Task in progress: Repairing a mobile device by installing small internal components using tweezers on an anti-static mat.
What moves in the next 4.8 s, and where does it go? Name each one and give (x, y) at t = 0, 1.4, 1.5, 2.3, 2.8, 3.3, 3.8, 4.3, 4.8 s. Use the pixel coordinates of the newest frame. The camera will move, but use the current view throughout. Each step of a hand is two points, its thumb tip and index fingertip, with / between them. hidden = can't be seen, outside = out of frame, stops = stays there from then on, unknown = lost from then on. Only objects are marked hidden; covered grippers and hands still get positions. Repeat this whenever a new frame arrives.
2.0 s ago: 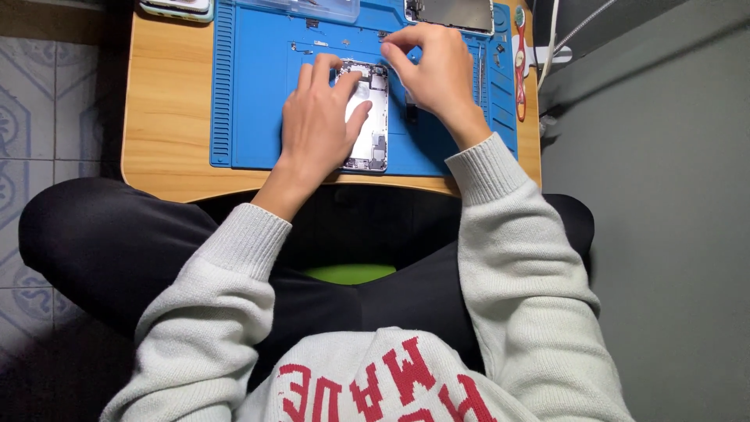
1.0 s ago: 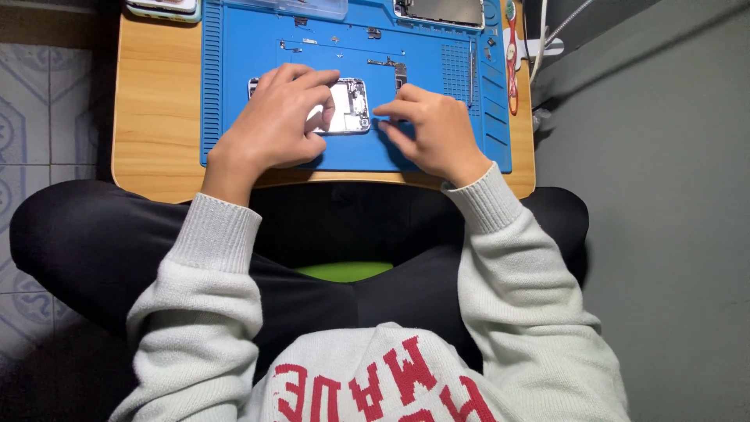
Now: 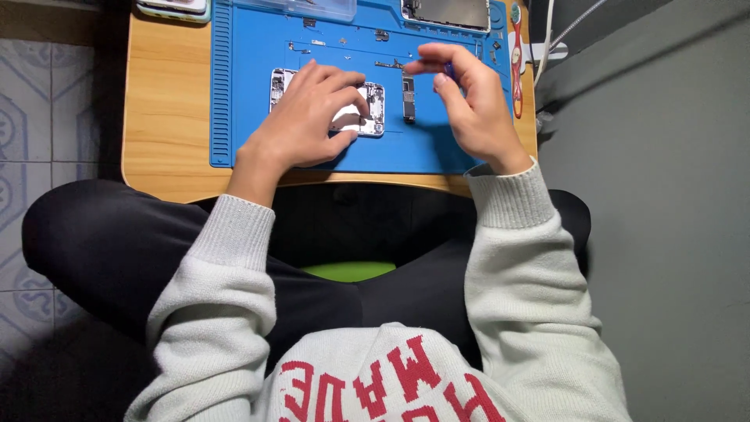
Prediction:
curved metal tweezers: hidden hidden hidden (443, 39) (381, 41) (377, 41) (404, 66) (413, 109) (418, 108)
tiny metal phone component: (343, 41) (343, 41) (343, 41) (343, 41) (343, 41) (346, 36) (366, 56) (376, 100) (378, 100)
left hand: (354, 132)/(363, 118) (360, 137)/(352, 108) (360, 135)/(353, 108) (363, 137)/(352, 103) (364, 136)/(351, 105) (364, 136)/(352, 103) (368, 104)/(350, 63) (376, 105)/(381, 93) (375, 103)/(378, 91)
right hand: (437, 76)/(420, 50) outside (455, 6)/(457, 16) (438, 41)/(439, 41) (376, 41)/(378, 38) (374, 41)/(376, 42) (397, 62)/(395, 66) (408, 111)/(401, 109) (413, 108)/(407, 108)

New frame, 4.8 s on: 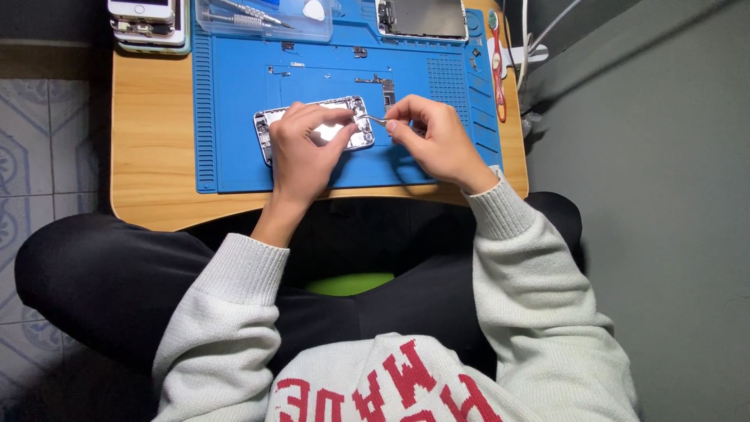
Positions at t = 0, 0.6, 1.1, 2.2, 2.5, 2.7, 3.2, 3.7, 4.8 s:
curved metal tweezers: (395, 123) (397, 119) (409, 108) (379, 114) (376, 117) (375, 117) (379, 112) (379, 123) (374, 123)
left hand: (352, 122)/(353, 111) (371, 138)/(365, 113) (361, 153)/(351, 119) (348, 152)/(351, 135) (349, 153)/(351, 138) (351, 150)/(355, 142) (352, 150)/(359, 139) (350, 150)/(355, 139) (328, 156)/(315, 136)
right hand: (390, 124)/(385, 124) (366, 131)/(364, 128) (388, 116)/(391, 122) (362, 124)/(383, 135) (363, 126)/(372, 131) (365, 124)/(370, 130) (367, 116)/(373, 130) (373, 131)/(373, 133) (372, 130)/(376, 131)

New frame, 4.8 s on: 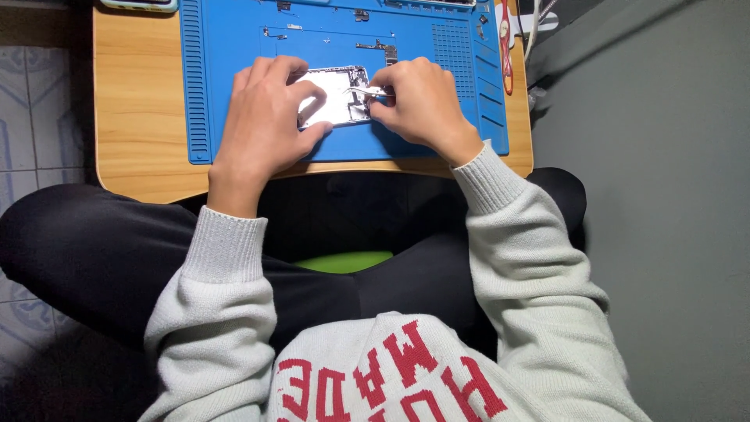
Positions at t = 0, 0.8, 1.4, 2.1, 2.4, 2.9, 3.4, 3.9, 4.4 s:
open silver phone housing: (312, 98) (322, 87) (337, 98) (340, 101) (339, 105) (341, 123) stops
curved metal tweezers: (377, 93) (423, 49) (377, 95) (386, 102) (387, 107) (396, 93) (373, 78) stops
left hand: (329, 127)/(315, 105) (349, 101)/(304, 69) (303, 106)/(304, 78) (308, 125)/(307, 89) (308, 133)/(307, 97) (324, 101)/(320, 84) (346, 96)/(343, 72) stops
right hand: (375, 100)/(379, 102) (418, 50)/(413, 57) (363, 100)/(368, 85) (369, 113)/(375, 98) (369, 122)/(376, 99) (382, 96)/(385, 90) (373, 79)/(370, 75) stops

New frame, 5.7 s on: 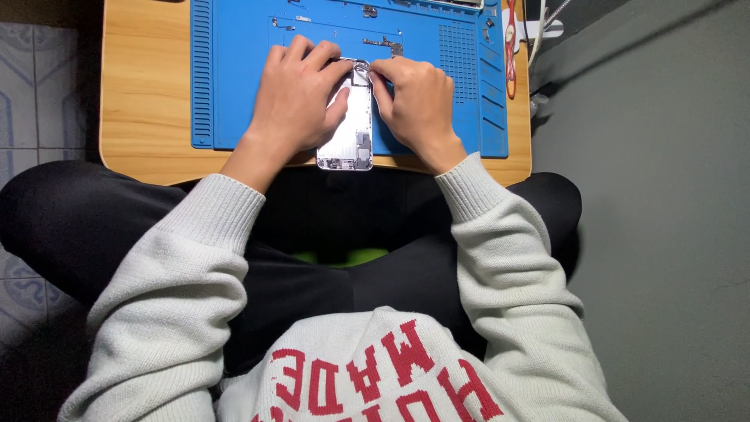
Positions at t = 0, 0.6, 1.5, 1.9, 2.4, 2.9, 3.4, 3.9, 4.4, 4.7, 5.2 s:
curved metal tweezers: (373, 70) (375, 70) (374, 69) (374, 70) (374, 71) (386, 71) (393, 33) (377, 39) (375, 48) stops
right hand: (373, 71)/(373, 76) (375, 66)/(376, 73) (374, 68)/(371, 71) (374, 70)/(372, 73) (373, 70)/(372, 74) (375, 67)/(375, 67) (394, 38)/(395, 40) (378, 44)/(377, 42) (374, 53)/(375, 50) stops

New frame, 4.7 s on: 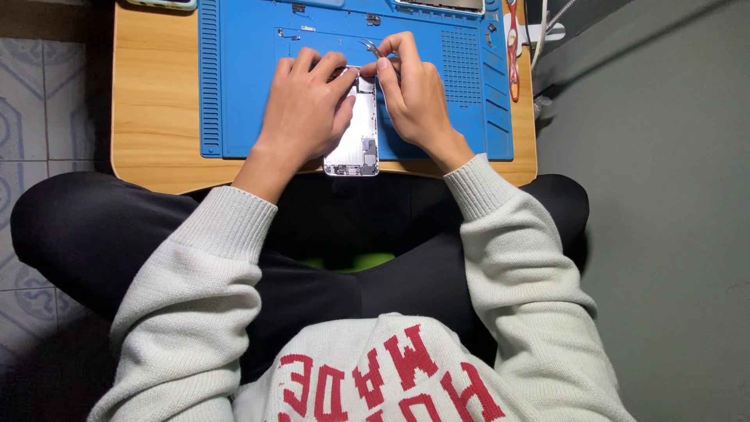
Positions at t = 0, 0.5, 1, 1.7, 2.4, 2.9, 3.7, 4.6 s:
curved metal tweezers: (380, 55) (379, 57) (378, 65) (376, 71) (389, 49) (415, 61) (391, 87) (381, 87)
right hand: (380, 60)/(381, 56) (380, 63)/(382, 62) (378, 69)/(383, 66) (374, 72)/(378, 66) (391, 56)/(388, 52) (435, 43)/(421, 21) (373, 77)/(370, 78) (367, 93)/(363, 83)

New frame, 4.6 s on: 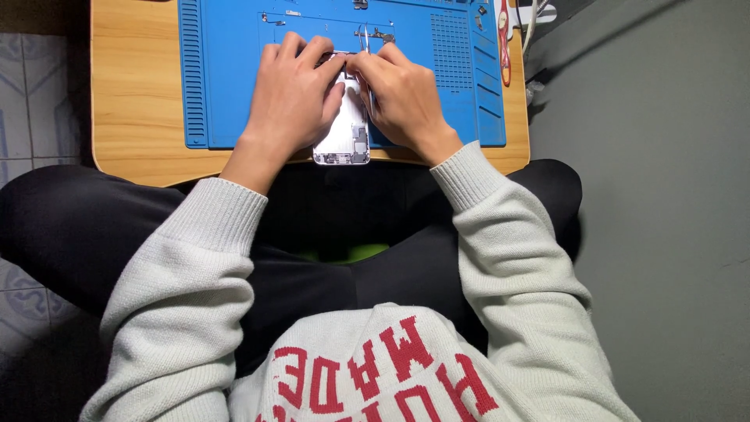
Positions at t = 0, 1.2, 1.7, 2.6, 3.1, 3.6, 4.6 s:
curved metal tweezers: (369, 73) (374, 76) (392, 62) (397, 64) (398, 63) (389, 66) (387, 70)
right hand: (354, 79)/(351, 69) (361, 69)/(356, 70) (398, 46)/(376, 13) (374, 56)/(374, 63) (372, 48)/(367, 56) (364, 55)/(357, 57) (360, 59)/(354, 57)

